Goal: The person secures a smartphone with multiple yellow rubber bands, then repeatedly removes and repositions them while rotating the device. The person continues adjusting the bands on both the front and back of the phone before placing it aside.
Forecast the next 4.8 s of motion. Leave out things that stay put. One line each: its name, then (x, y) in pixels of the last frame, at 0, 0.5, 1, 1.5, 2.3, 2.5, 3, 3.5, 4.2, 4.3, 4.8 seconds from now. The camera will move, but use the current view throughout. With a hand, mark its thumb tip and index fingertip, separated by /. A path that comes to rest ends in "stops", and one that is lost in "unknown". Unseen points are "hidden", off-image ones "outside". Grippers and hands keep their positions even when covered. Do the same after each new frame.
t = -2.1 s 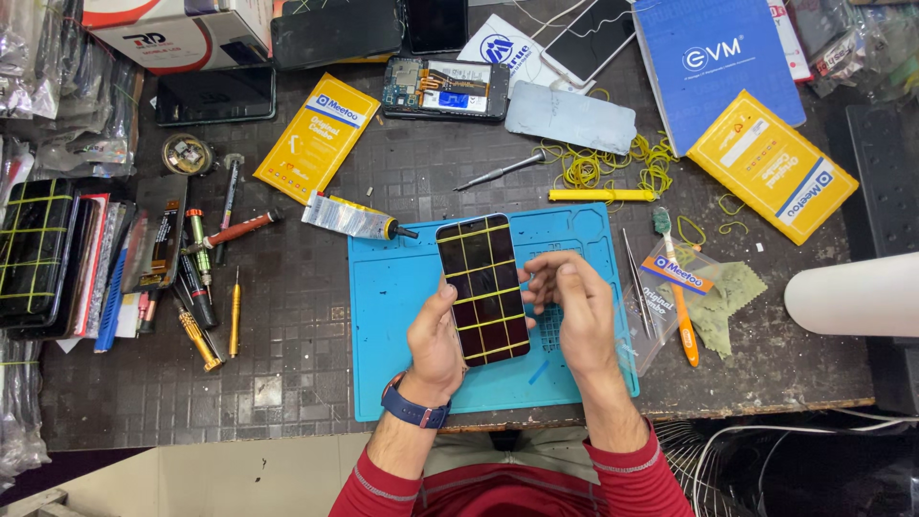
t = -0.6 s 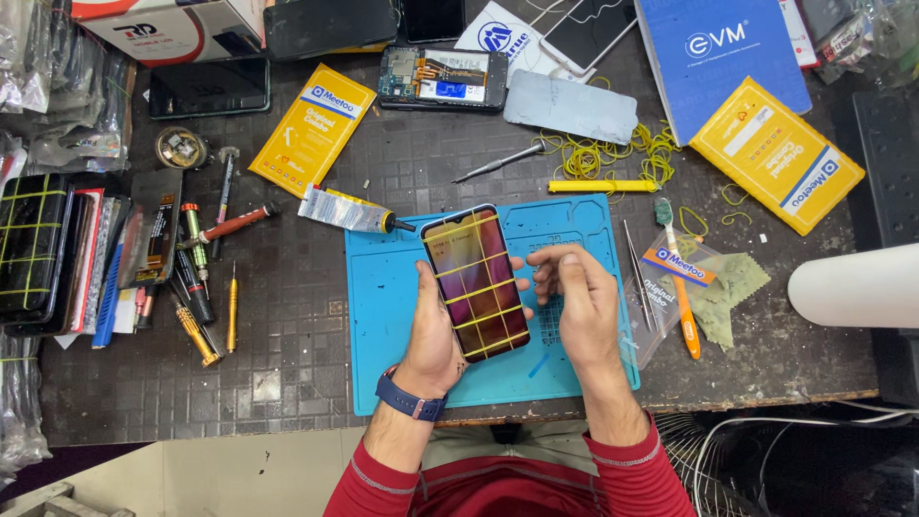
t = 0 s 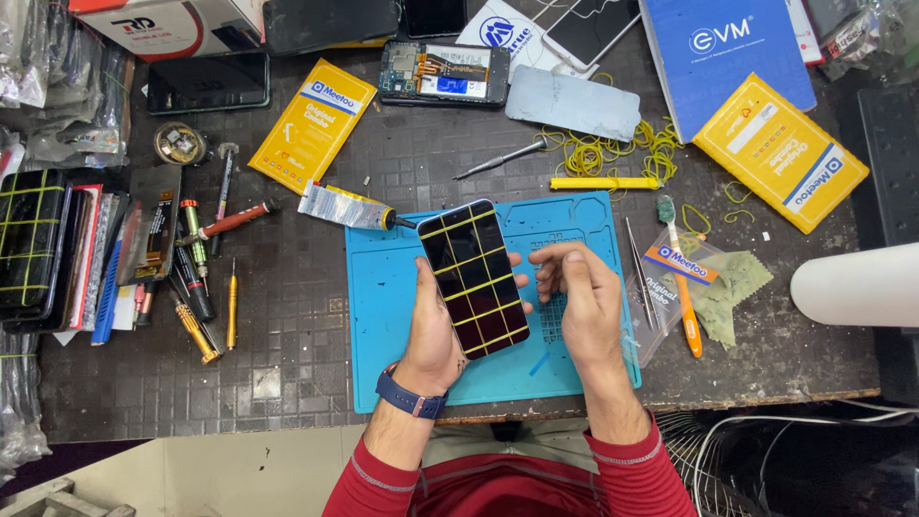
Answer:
smartphone wrapped in yellow rubber bands: (474, 280) (459, 280) (454, 283) (445, 286) (449, 289) (451, 293) (467, 337) (477, 354) (488, 340) (486, 342) (491, 353)
left hand: (417, 255)/(495, 241) (400, 255)/(480, 232) (399, 259)/(478, 237) (391, 263)/(464, 241) (386, 258)/(471, 238) (384, 262)/(481, 250) (406, 271)/(518, 331) (390, 289)/(512, 330) (431, 299)/(538, 296) (424, 307)/(531, 294) (436, 342)/(525, 297)
right hand: (574, 252)/(537, 261) (592, 250)/(533, 281) stops

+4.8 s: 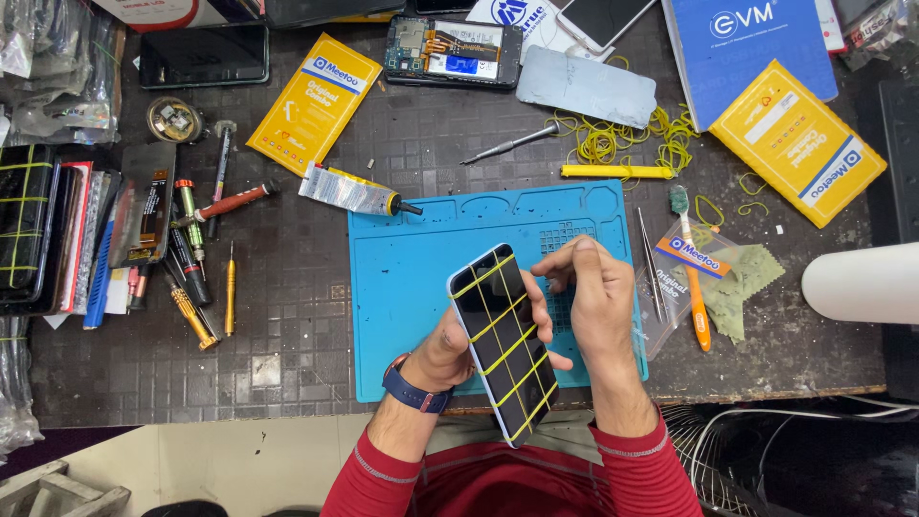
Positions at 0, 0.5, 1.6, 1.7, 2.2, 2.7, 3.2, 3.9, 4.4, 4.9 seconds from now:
smartphone wrapped in yellow rubber bands: (503, 345) (504, 342) (479, 296) (471, 295) (396, 244) (165, 19) outside outside outside outside
left hand: (447, 333)/(538, 288) (447, 338)/(534, 285) (433, 294)/(473, 248) (423, 284)/(476, 234) (328, 242)/(389, 184) (82, 46)/outside outside outside outside (425, 106)/(418, 88)

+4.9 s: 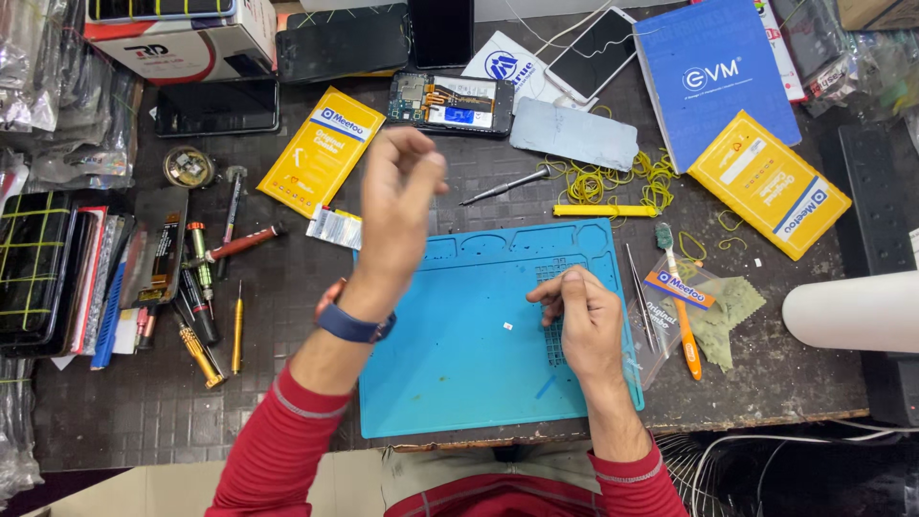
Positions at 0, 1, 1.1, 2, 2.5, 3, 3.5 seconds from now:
silver and yellow glue tube: (339, 228) (339, 228) (364, 237) (321, 217) (259, 206) (257, 214) (257, 214)
orange toothbrush: (679, 304) (679, 304) (679, 304) (679, 304) (679, 304) (700, 290) (688, 289)
clear plastic Meetoo bag: (673, 303) (673, 303) (673, 303) (673, 303) (673, 303) (696, 283) (687, 276)
metal tweezers: (640, 299) (640, 299) (640, 299) (640, 299) (640, 299) (651, 272) hidden
left hand: (436, 153)/(430, 137) (433, 228)/(421, 209) (426, 229)/(413, 207) (395, 243)/(408, 213) (335, 215)/(341, 194) (367, 205)/(358, 188) (356, 210)/(363, 185)
right hand: (573, 271)/(537, 296) (581, 270)/(543, 295) (582, 269)/(543, 294) (576, 271)/(539, 295) (550, 298)/(545, 293) (637, 312)/(646, 297) (494, 171)/(497, 120)

